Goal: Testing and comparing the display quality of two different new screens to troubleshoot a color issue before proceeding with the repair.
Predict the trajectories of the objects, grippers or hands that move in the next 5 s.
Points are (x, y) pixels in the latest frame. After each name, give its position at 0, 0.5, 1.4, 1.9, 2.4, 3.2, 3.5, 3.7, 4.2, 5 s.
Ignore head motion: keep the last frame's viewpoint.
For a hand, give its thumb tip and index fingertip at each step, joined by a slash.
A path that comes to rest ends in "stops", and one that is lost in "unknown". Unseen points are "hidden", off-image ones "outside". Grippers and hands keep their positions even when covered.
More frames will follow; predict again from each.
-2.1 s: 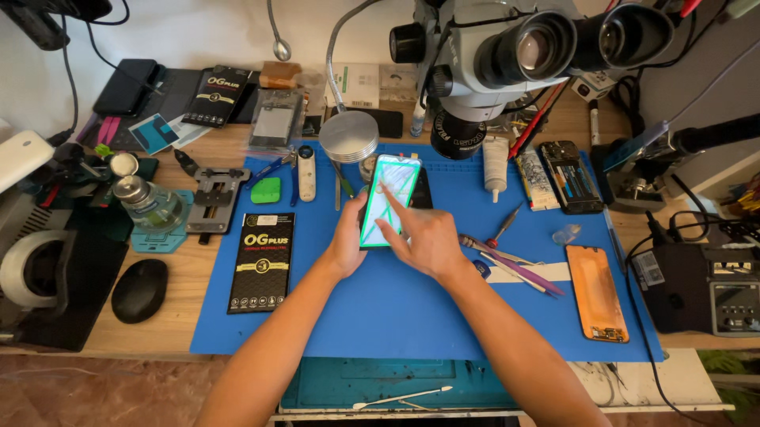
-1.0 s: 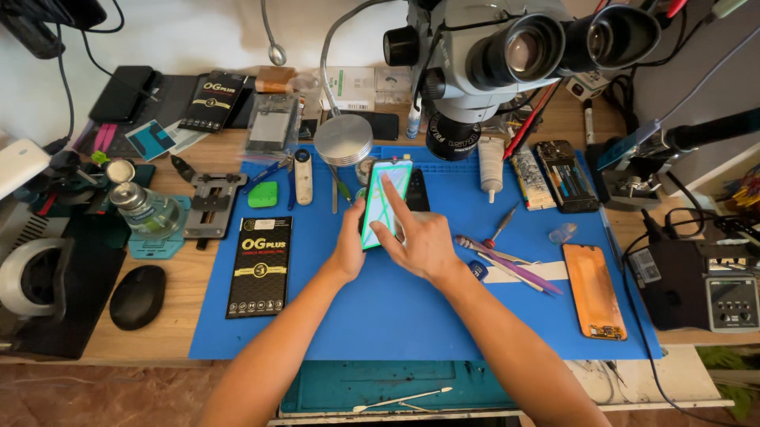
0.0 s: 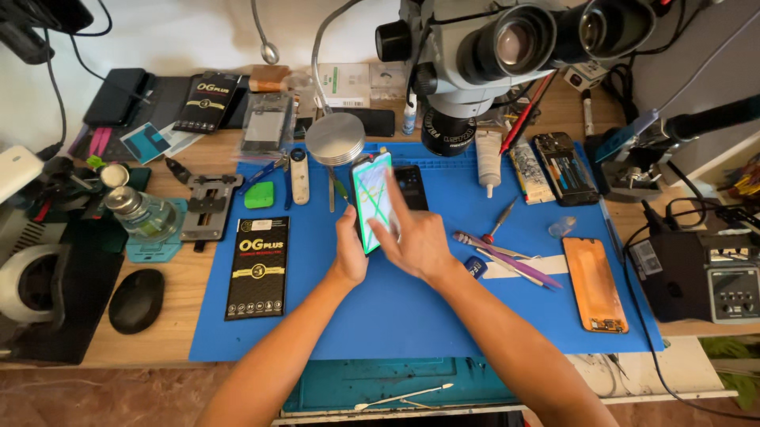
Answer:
smartphone with lit green-and-white test screen: (375, 203) (368, 200) (361, 197) (363, 196) (365, 198) (370, 199) (368, 200) (369, 199) (377, 203) (371, 201)
left hand: (354, 209)/(383, 195) (344, 208)/(373, 191) (337, 199)/(366, 187) (336, 202)/(365, 190) (339, 201)/(368, 189) (339, 205)/(360, 197) (343, 203)/(369, 193) (344, 204)/(369, 194) (346, 208)/(370, 201) (344, 203)/(373, 194)
right hand: (374, 227)/(389, 178) (376, 227)/(384, 184) (380, 227)/(373, 203) (369, 232)/(365, 196) (376, 220)/(380, 178) (356, 242)/(350, 202) (360, 230)/(364, 187) (364, 231)/(361, 190) (364, 234)/(361, 190) (375, 218)/(373, 178)

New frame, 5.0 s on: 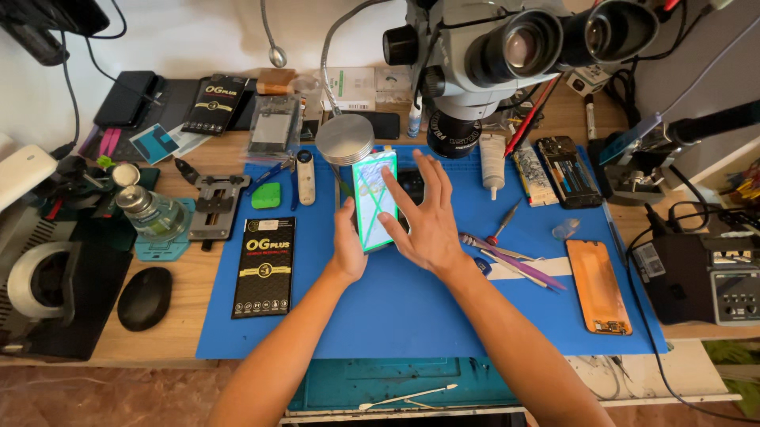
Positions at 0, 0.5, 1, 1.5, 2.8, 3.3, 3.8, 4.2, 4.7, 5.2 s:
smartphone with lit green-and-white test screen: (376, 202) (367, 197) (374, 198) (368, 198) (364, 196) (363, 196) (362, 196) (363, 196) (361, 196) (373, 197)
left hand: (350, 203)/(379, 195) (343, 198)/(372, 188) (343, 206)/(365, 198) (342, 200)/(370, 193) (339, 198)/(366, 186) (337, 195)/(365, 180) (336, 196)/(362, 178) (337, 200)/(360, 180) (335, 197)/(360, 179) (348, 199)/(374, 191)
right hand: (382, 217)/(380, 178) (366, 233)/(363, 195) (367, 233)/(366, 192) (369, 231)/(364, 193) (358, 245)/(355, 210) (364, 243)/(363, 207) (366, 237)/(371, 197) (367, 232)/(370, 194) (365, 238)/(364, 201) (375, 227)/(376, 189)

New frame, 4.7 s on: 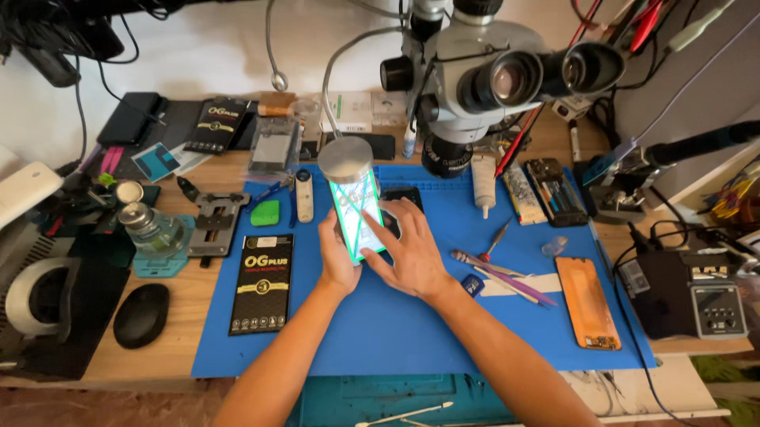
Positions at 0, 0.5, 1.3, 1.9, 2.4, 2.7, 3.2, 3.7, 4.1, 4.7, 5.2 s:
smartphone with lit green-and-white test screen: (359, 215) (370, 216) (362, 209) (367, 209) (365, 211) (361, 209) (358, 213) (360, 212) (362, 214) (360, 214) (378, 217)
left hand: (333, 216)/(357, 199) (346, 218)/(371, 210) (336, 212)/(364, 197) (342, 212)/(377, 204) (347, 208)/(377, 208) (344, 209)/(373, 208) (343, 215)/(371, 208) (341, 215)/(371, 208) (345, 214)/(376, 208) (340, 211)/(374, 206) (356, 209)/(394, 215)
right hand: (362, 255)/(362, 220) (373, 244)/(373, 208) (378, 243)/(375, 212) (379, 241)/(380, 209) (371, 249)/(375, 212) (366, 251)/(372, 211) (365, 249)/(374, 209) (361, 255)/(363, 215) (370, 244)/(374, 207) (371, 244)/(376, 206) (383, 235)/(387, 197)

